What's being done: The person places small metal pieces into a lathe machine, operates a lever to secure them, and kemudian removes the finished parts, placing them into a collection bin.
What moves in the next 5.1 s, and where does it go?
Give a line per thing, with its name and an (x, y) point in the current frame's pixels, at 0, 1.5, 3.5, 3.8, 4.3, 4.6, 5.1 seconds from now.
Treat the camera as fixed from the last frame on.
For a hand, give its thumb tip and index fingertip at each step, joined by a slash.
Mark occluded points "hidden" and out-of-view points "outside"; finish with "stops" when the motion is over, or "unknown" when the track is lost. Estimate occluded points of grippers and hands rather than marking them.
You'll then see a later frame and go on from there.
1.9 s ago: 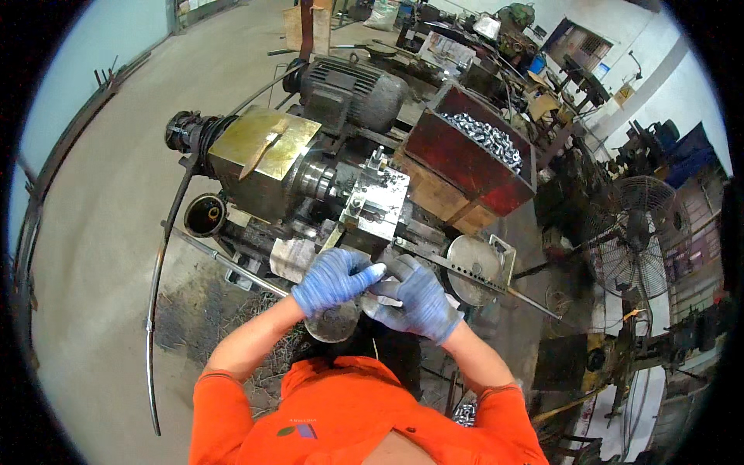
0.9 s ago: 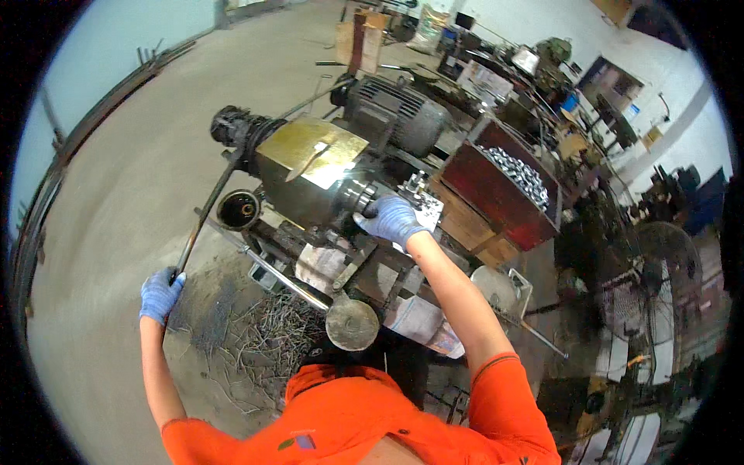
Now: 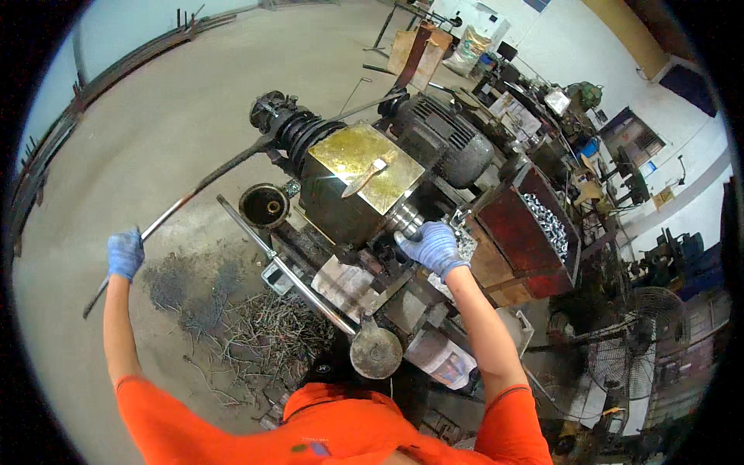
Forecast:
chrome feed lever with round hub: (291, 273) (291, 273) (269, 263) (270, 262) (268, 261) (268, 259) (262, 261)
steel feed lever with large disc: (538, 386) (521, 389) (484, 425) (484, 425) (483, 426) (483, 428) (478, 428)
steel lathe tool carriage: (460, 242) (417, 246) (425, 245) (424, 244) (424, 244) (424, 244) (418, 242)
left hand: (138, 239)/(136, 236) (225, 222)/(224, 225) (244, 212)/(242, 225) (246, 212)/(244, 225) (245, 212)/(243, 224) stops
right hand: (397, 239)/(416, 238) (522, 395)/(529, 398) outside outside outside outside outside

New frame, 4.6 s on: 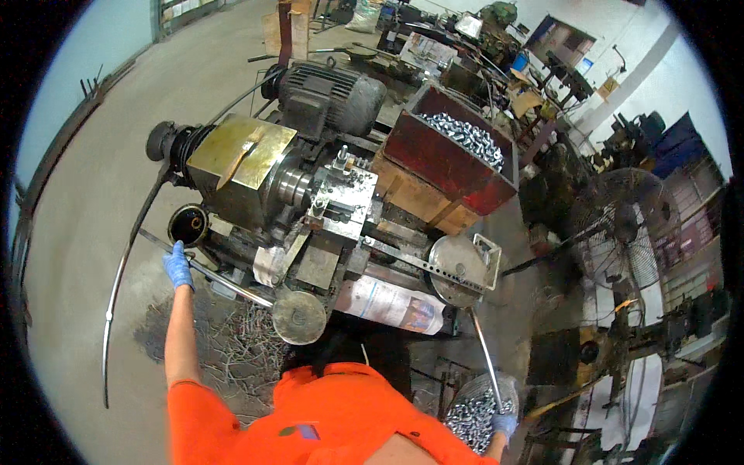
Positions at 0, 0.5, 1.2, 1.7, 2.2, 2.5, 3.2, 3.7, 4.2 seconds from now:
steel feed lever with large disc: (488, 360) (482, 363) (481, 365) (479, 366) (479, 365) (479, 363) (509, 294) (518, 292) (518, 292)
left hand: (177, 240)/(181, 249) (174, 241)/(178, 249) (174, 242)/(177, 248) (172, 242)/(178, 248) (173, 242)/(180, 247) (173, 243)/(179, 247) (181, 243)/(187, 251) (215, 278)/(211, 276) (222, 288)/(217, 287)
right hand: (498, 412)/(507, 415) (495, 418)/(500, 420) (490, 417)/(500, 421) (488, 417)/(496, 422) (487, 418)/(497, 422) (480, 398)/(491, 399) (512, 294)/(529, 288) (474, 341)/(484, 342) (485, 317)/(491, 319)

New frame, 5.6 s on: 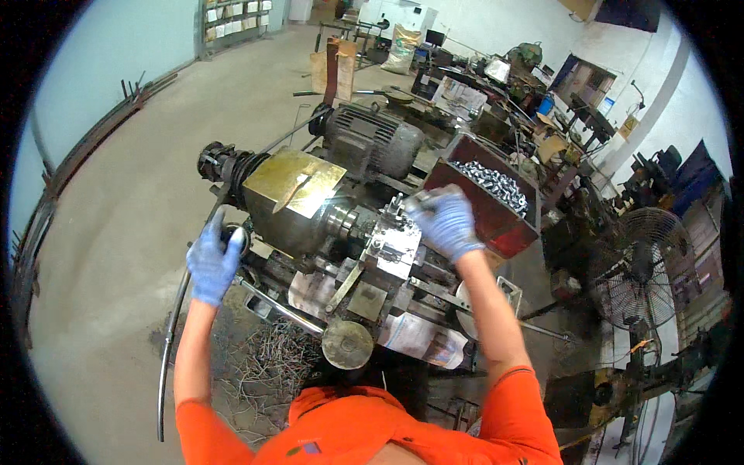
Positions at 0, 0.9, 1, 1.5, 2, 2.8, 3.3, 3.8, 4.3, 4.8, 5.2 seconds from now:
wooden-handled brush: (294, 189) (343, 252) (336, 257) (301, 184) (296, 188) stops
long steel clamping lever: (180, 296) (180, 296) (180, 296) (180, 296) (180, 296) (180, 296) (180, 296) (180, 296) (180, 296) (180, 296) (168, 310)
small metal piece: hidden hidden hidden hidden hidden (479, 428) (419, 328) (388, 306) hidden hidden hidden
left hand: (239, 235)/(220, 213) (340, 262)/(341, 250) (333, 266)/(334, 254) (280, 212)/(278, 197) (241, 204)/(235, 186) (228, 235)/(222, 221) (422, 327)/(411, 324) (381, 302)/(377, 300) (163, 276)/(163, 272) (153, 307)/(148, 304) (170, 336)/(162, 340)
right hand: (410, 204)/(422, 205) (486, 319)/(493, 314) (488, 320)/(494, 315) (520, 363)/(526, 367) (487, 431)/(490, 440) (477, 425)/(483, 428) (420, 346)/(427, 337) (379, 326)/(377, 310) (345, 243)/(365, 236) (342, 240)/(358, 233) (332, 234)/(348, 222)

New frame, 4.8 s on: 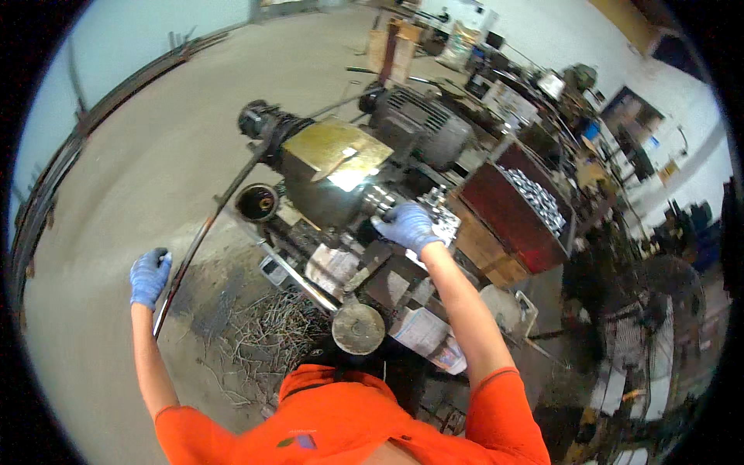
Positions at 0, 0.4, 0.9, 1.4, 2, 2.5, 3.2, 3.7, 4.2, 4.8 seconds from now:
long steel clamping lever: (192, 250) (186, 258) (167, 205) (172, 236) (179, 219) stops
chrome feed lever with round hub: (291, 274) (291, 274) (291, 274) (291, 274) (291, 274) (291, 274) (278, 258) (272, 260) stops
steel feed lever with large disc: (542, 351) (542, 351) (542, 351) (542, 351) (542, 351) (547, 354) (524, 389) (499, 410) stops
steel lathe tool carriage: (438, 221) (438, 221) (438, 221) (438, 221) (438, 221) (417, 235) (420, 233) (415, 230) stops
left hand: (167, 255)/(163, 251) (179, 286)/(170, 289) (145, 223)/(143, 220) (168, 249)/(163, 248) (271, 272)/(268, 265) (256, 257)/(253, 255) (233, 212)/(234, 224) (242, 214)/(242, 221) stops
right hand: (375, 223)/(392, 219) (367, 215)/(384, 206) (379, 213)/(396, 215) (377, 215)/(398, 217) (504, 328)/(510, 331) (526, 349)/(534, 347) (517, 387)/(527, 389) (495, 459)/outside stops

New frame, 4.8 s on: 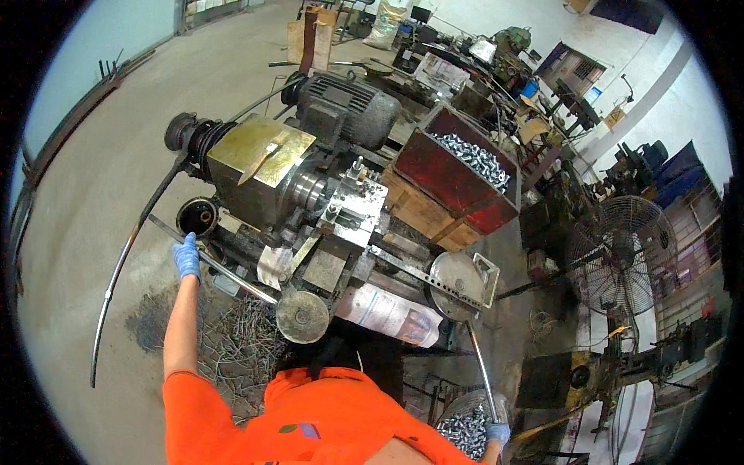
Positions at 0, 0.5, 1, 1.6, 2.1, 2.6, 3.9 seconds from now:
right hand: (491, 421)/(499, 428) (488, 424)/(498, 428) (486, 426)/(495, 429) (484, 431)/(491, 435) (479, 430)/(486, 438) (479, 431)/(485, 438) (473, 394)/(488, 391)

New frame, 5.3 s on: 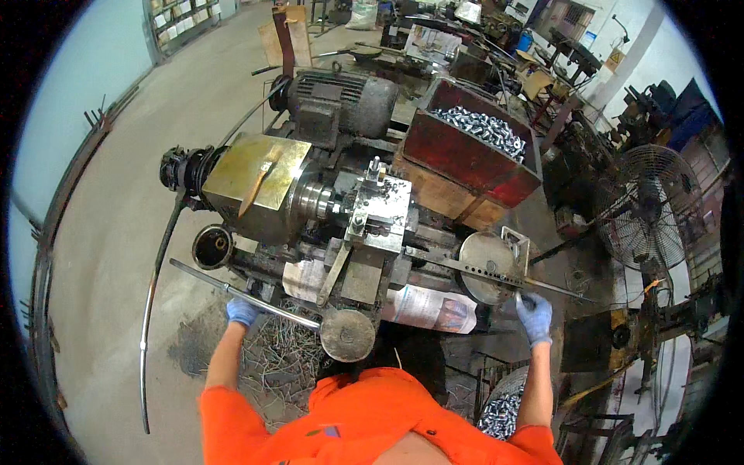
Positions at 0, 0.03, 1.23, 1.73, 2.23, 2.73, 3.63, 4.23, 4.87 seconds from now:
wooden-handled brush: (260, 179) (260, 179) (260, 179) (262, 181) (333, 223) (254, 178) stops
long steel clamping lever: (150, 296) (150, 296) (178, 286) (171, 311) stops
small metal piece: hidden hidden hidden hidden hidden hidden (509, 387) (541, 370) (344, 209)
left hand: (256, 306)/(250, 303) (256, 307)/(249, 304) (187, 299)/(170, 291) (259, 207)/(246, 185) (327, 245)/(324, 231) (248, 205)/(240, 188) (185, 219)/(180, 207) (188, 243)/(178, 228) (152, 310)/(147, 305)
right hand: (515, 301)/(522, 300) (511, 291)/(517, 290) (329, 200)/(355, 201) (481, 214)/(491, 200) (493, 293)/(498, 286) (528, 319)/(534, 319) (506, 383)/(516, 386) (551, 364)/(543, 361) (335, 236)/(346, 210)

